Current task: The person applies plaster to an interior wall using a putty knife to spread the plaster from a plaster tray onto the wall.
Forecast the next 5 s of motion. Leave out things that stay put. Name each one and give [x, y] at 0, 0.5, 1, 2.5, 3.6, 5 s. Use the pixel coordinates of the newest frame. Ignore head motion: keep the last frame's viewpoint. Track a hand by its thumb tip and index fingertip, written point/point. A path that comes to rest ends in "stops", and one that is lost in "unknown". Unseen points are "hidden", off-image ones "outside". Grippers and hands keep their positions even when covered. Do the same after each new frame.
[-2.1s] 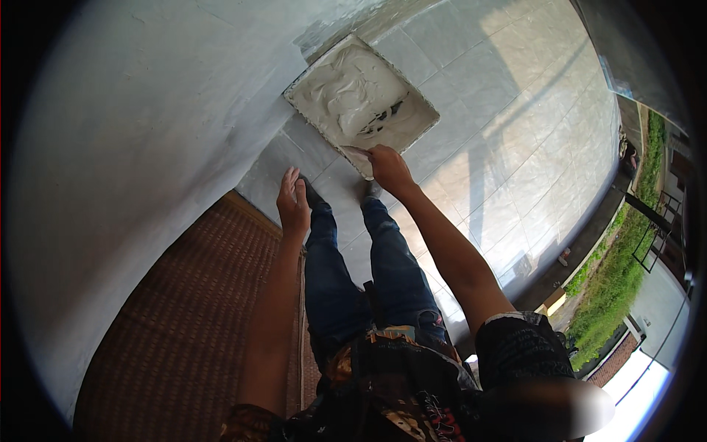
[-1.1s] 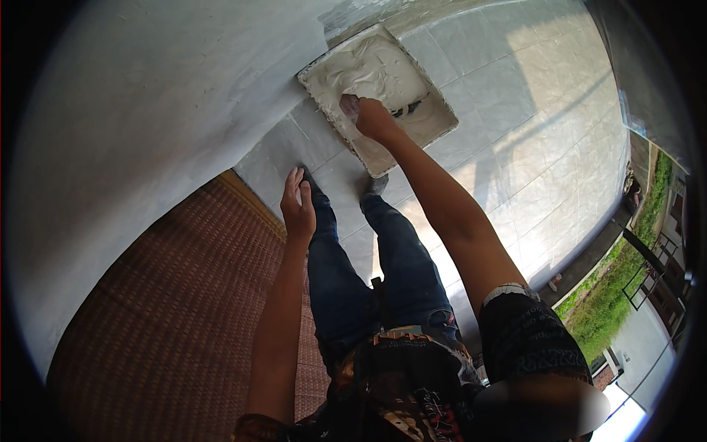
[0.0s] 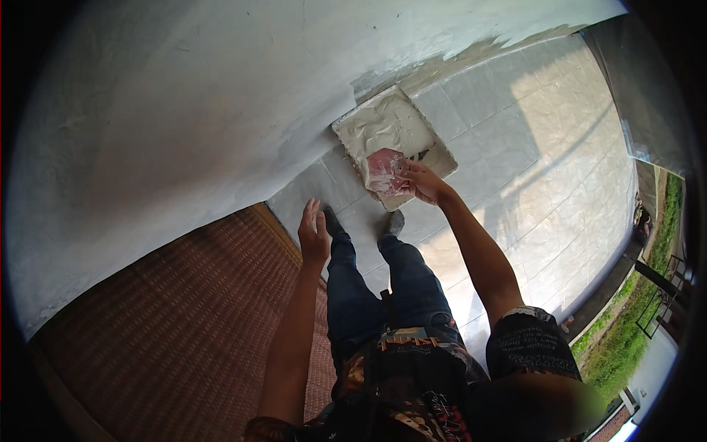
red plastic putty knife: [387, 172] [363, 137] hidden hidden hidden hidden
left hand: [316, 213]/[311, 198] [238, 202]/[217, 163] unknown
right hand: [395, 170]/[387, 167] [399, 146]/[373, 125] unknown

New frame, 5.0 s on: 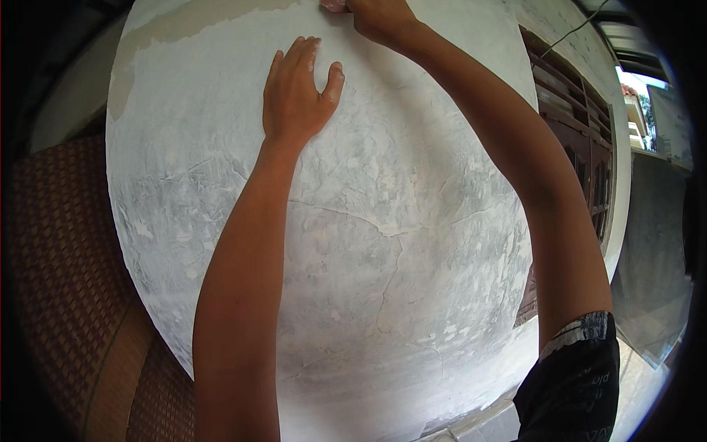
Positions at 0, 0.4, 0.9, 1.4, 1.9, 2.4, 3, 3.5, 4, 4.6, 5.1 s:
red plastic putty knife: [335, 4] hidden hidden hidden hidden outside [355, 4] [353, 3] outside [310, 6] [361, 18]
left hand: [333, 66]/[316, 40] [342, 65]/[323, 39] [352, 61]/[336, 35] [345, 65]/[326, 39] [343, 66]/[325, 41] unknown
right hand: [351, 6]/[354, 7] outside outside outside outside outside [381, 8]/[381, 11] [375, 7]/[376, 8] [355, 2]/[359, 4] [334, 8]/[333, 7] [384, 25]/[385, 28]

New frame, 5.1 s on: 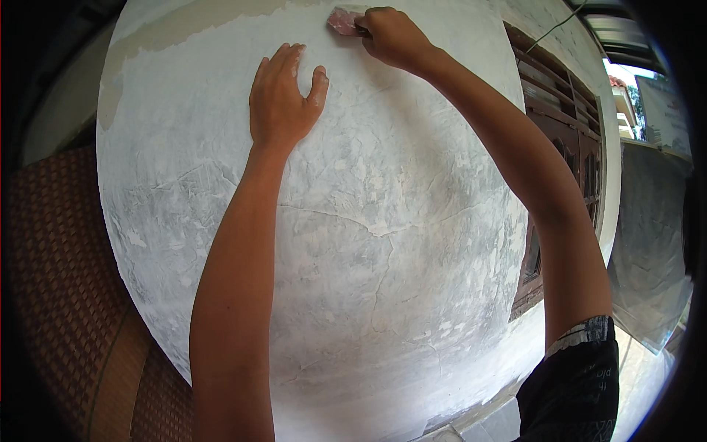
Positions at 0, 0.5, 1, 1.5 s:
red plastic putty knife: [345, 21] [334, 25] [323, 14] [312, 16]
right hand: [367, 27]/[368, 30] [359, 31]/[360, 32] [344, 18]/[347, 21] [329, 21]/[326, 21]

